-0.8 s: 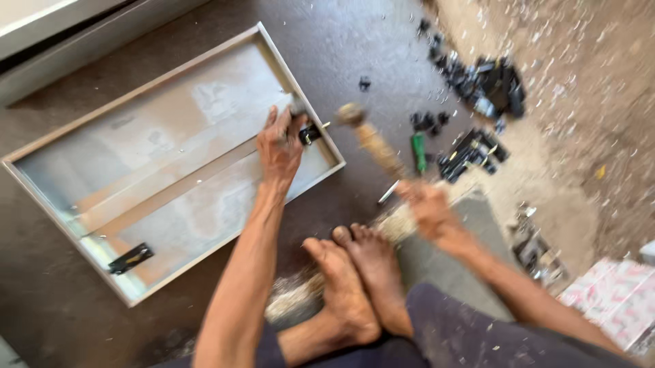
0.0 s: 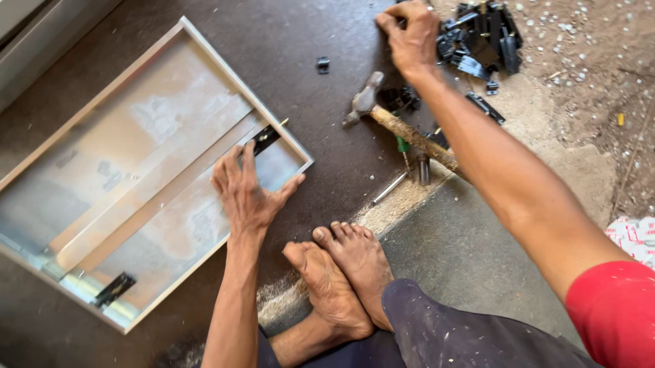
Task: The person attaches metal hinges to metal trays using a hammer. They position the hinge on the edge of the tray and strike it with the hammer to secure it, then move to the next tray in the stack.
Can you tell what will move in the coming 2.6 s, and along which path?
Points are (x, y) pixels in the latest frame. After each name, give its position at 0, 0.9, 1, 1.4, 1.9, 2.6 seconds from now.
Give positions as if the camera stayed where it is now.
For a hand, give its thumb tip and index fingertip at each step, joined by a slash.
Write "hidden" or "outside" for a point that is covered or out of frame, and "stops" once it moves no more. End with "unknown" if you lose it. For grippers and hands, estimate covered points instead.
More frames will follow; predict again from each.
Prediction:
shallow metal tray: (145, 176) (123, 191) (131, 186) (139, 187) stops
wooden-handled hammer: (403, 131) (403, 131) (403, 131) (391, 111) (322, 150) (321, 150)
left hand: (305, 181)/(252, 144) (261, 191)/(245, 190) (261, 189)/(247, 188) (266, 189)/(255, 187) (268, 191)/(258, 188) (266, 184)/(254, 182)
right hand: (382, 14)/(386, 14) (352, 155)/(360, 125) (399, 158)/(421, 127) (415, 171)/(424, 171) (346, 193)/(355, 203) (344, 194)/(361, 205)

